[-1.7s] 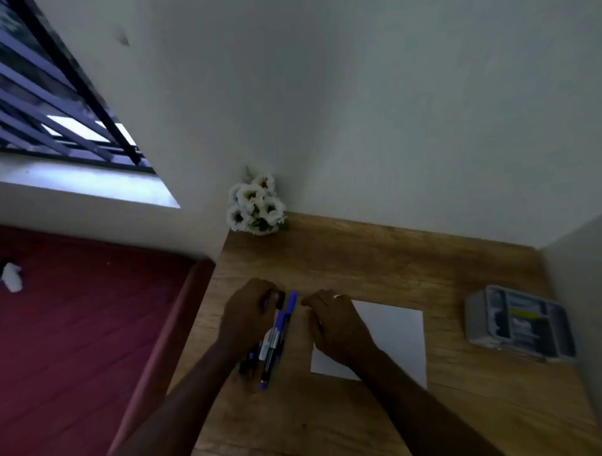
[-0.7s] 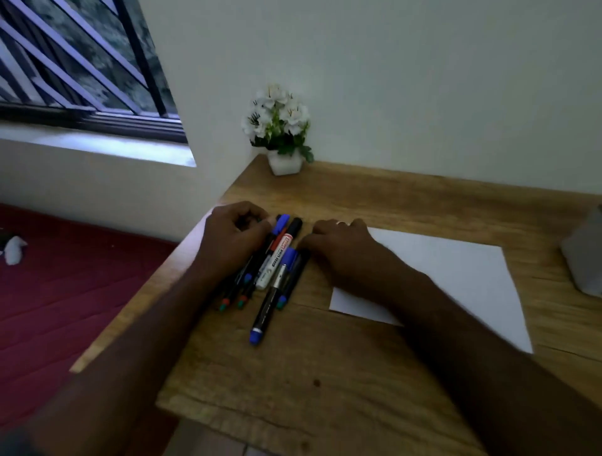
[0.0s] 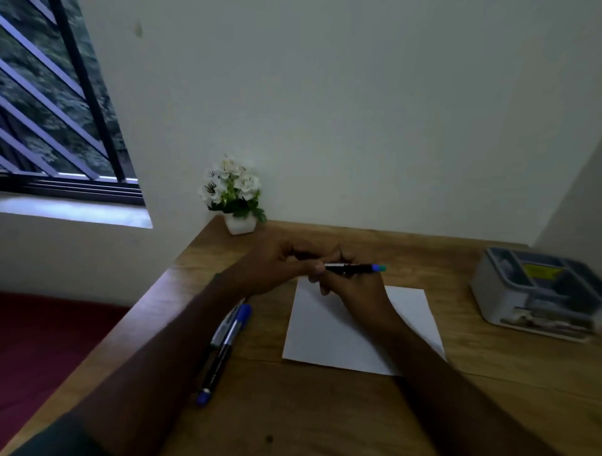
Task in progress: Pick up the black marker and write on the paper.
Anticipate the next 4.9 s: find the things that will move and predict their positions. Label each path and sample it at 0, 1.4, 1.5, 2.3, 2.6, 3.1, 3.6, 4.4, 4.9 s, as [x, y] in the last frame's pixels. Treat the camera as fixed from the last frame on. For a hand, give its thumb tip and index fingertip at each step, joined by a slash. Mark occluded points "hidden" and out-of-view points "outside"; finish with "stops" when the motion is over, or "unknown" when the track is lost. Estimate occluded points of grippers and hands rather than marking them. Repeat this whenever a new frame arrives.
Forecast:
thin black marker with blue-green end: [350, 269] [368, 292] [370, 313] [372, 316] [348, 316] [346, 311] stops
slim blue cap: hidden [295, 267] [296, 270] [304, 295] stops
white sheet of paper: [356, 327] [356, 327] [363, 339] [376, 363] [368, 356] stops
left hand: [324, 264]/[331, 262] [299, 273]/[302, 266] [298, 276]/[302, 269] [310, 319]/[318, 283] [309, 318]/[317, 277] [306, 317]/[315, 273] stops
right hand: [316, 267]/[318, 275] [351, 276]/[337, 286] [340, 300]/[335, 311] [331, 315]/[332, 322] [301, 316]/[308, 321] [302, 312]/[314, 326] [301, 312]/[313, 325] [302, 311]/[316, 325] [303, 311]/[319, 325]

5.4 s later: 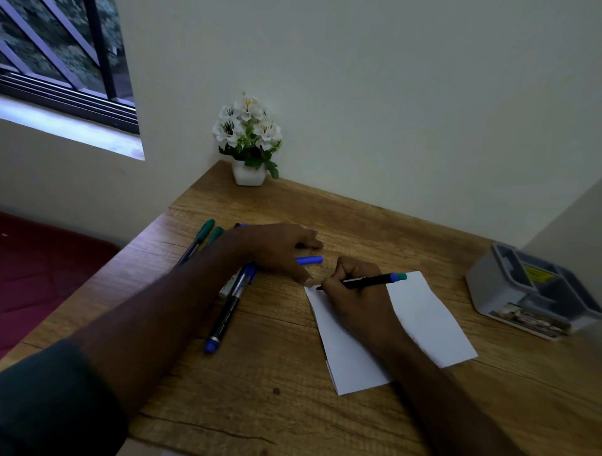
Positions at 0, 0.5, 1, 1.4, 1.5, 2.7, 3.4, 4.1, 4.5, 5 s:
thin black marker with blue-green end: [363, 282] [362, 281] [362, 281] [364, 280] [364, 280] [366, 278] [391, 266] [407, 260] [396, 257] [396, 255]
slim blue cap: [309, 260] [308, 260] [308, 260] [308, 260] [308, 260] [308, 260] [309, 260] [332, 231] [335, 238] [350, 246]
left hand: [314, 279]/[325, 239] [313, 279]/[324, 238] [314, 281]/[324, 239] [314, 279]/[325, 238] [314, 279]/[325, 238] [313, 279]/[324, 239] [313, 259]/[319, 236] [331, 228]/[341, 219] [337, 238]/[350, 231] [350, 246]/[357, 246]
right hand: [320, 275]/[333, 290] [319, 274]/[333, 288] [321, 274]/[334, 288] [323, 274]/[334, 287] [323, 274]/[335, 288] [328, 272]/[336, 285] [351, 252]/[355, 261] [385, 244]/[384, 251] [369, 246]/[375, 251] [369, 246]/[375, 256]

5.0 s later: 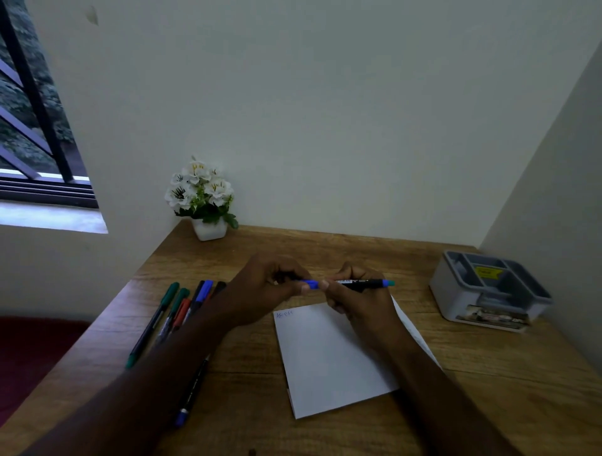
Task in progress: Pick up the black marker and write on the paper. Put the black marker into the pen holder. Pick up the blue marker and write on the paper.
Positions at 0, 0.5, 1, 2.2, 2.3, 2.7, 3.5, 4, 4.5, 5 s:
thin black marker with blue-green end: [352, 284] [387, 250] [537, 262] [542, 294] [542, 294] [542, 294] hidden hidden hidden hidden
slim blue cap: [309, 284] [350, 267] [587, 262] [560, 291] stops
thick blue marker with black barrel: [194, 388] [194, 388] [194, 388] [194, 388] [194, 388] [194, 388] [251, 322] [318, 279] [335, 259] [360, 275]
thick blue cap: [217, 327] [217, 327] [217, 327] [217, 327] [217, 327] [217, 327] [233, 278] [307, 269] [285, 262] [285, 288]
left hand: [307, 285]/[313, 283] [328, 281]/[328, 275] [458, 275]/[446, 281] [422, 278]/[408, 282] [384, 277]/[371, 283] [222, 293]/[211, 306] [219, 274]/[230, 276] [301, 266]/[303, 272] [279, 259]/[285, 249] [287, 291]/[293, 281]
right hand: [322, 282]/[330, 290] [363, 264]/[352, 259] [570, 260]/[567, 262] [465, 262]/[472, 271] [404, 271]/[413, 280] [241, 320]/[238, 326] [238, 292]/[233, 292] [305, 271]/[307, 276] [336, 264]/[318, 243] [321, 254]/[316, 266]

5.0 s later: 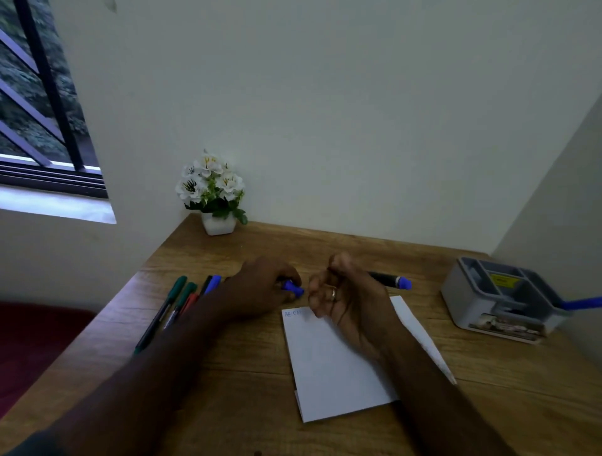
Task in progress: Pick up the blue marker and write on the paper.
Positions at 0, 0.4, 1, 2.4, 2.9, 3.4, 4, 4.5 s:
thick blue marker with black barrel: [376, 278] [350, 306] [342, 301] [341, 301] [342, 300] [343, 301] [346, 299] [348, 299]
left hand: [296, 291]/[302, 281] [302, 312]/[307, 286] [293, 322]/[305, 284] stops
right hand: [336, 254]/[329, 266] [319, 304]/[322, 303] [313, 304]/[319, 314] [311, 304]/[321, 311] [311, 302]/[322, 310] [313, 303]/[323, 312] [318, 300]/[330, 310] [319, 300]/[332, 310]

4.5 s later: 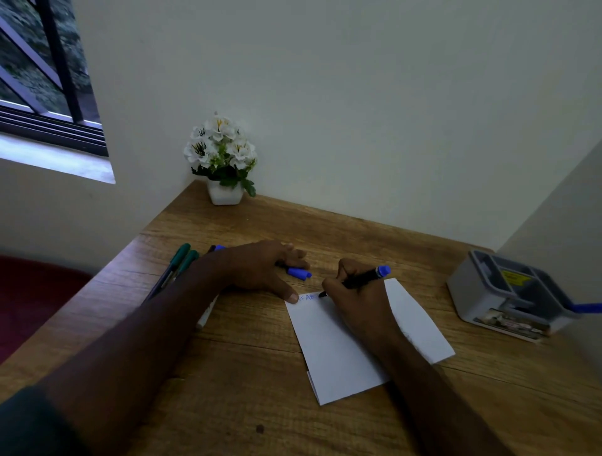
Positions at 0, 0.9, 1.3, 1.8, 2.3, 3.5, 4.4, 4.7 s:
thick blue marker with black barrel: [357, 281] [359, 281] [361, 281] [365, 280] [363, 280] [372, 262] [380, 264] [403, 235]
thick blue cap: [299, 274] [298, 274] [297, 273] [298, 273] [298, 274] [316, 252] [335, 265] [361, 247]
left hand: [297, 300]/[311, 262] [296, 298]/[311, 261] [297, 297]/[312, 260] [296, 298]/[311, 262] [296, 299]/[311, 262] [315, 253]/[327, 242] [329, 258]/[327, 273] [353, 250]/[360, 262]
right hand: [327, 279]/[340, 290] [328, 281]/[339, 290] [329, 282]/[340, 291] [333, 279]/[344, 290] [333, 280]/[344, 289] [360, 255]/[358, 264] [354, 255]/[370, 272] [358, 251]/[356, 250]

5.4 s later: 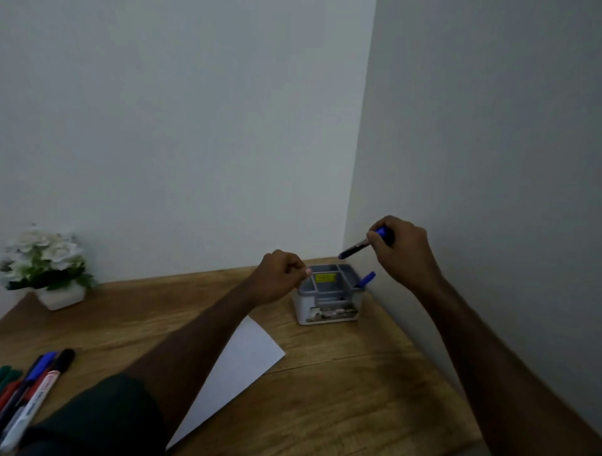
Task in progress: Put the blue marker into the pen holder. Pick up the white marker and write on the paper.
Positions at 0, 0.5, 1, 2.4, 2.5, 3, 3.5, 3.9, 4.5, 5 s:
thick blue marker with black barrel: [360, 245] [360, 273] hidden hidden hidden hidden hidden hidden hidden hidden
thick blue cap: [383, 232] [362, 269] [357, 281] stops
white marker: [30, 410] [30, 410] hidden [171, 314] [179, 312] [181, 306] [185, 302] [208, 311] [211, 332] [206, 334]
black cap: [63, 360] [63, 360] hidden [168, 311] [177, 309] [169, 310] [168, 333] stops
left hand: [309, 269]/[306, 276] [306, 273]/[304, 276] [196, 298]/[183, 315] [141, 314]/[150, 308] [157, 314]/[162, 306] [153, 308]/[161, 311] [159, 334]/[159, 328] [168, 353]/[167, 318] stops
right hand: [372, 232]/[372, 233] [348, 276]/[356, 270] [213, 296]/[213, 294] [162, 317]/[170, 320] [169, 315]/[175, 316] [173, 306]/[173, 299] [168, 326]/[171, 295] [179, 304]/[177, 325] [182, 344]/[187, 350] [182, 345]/[185, 351]

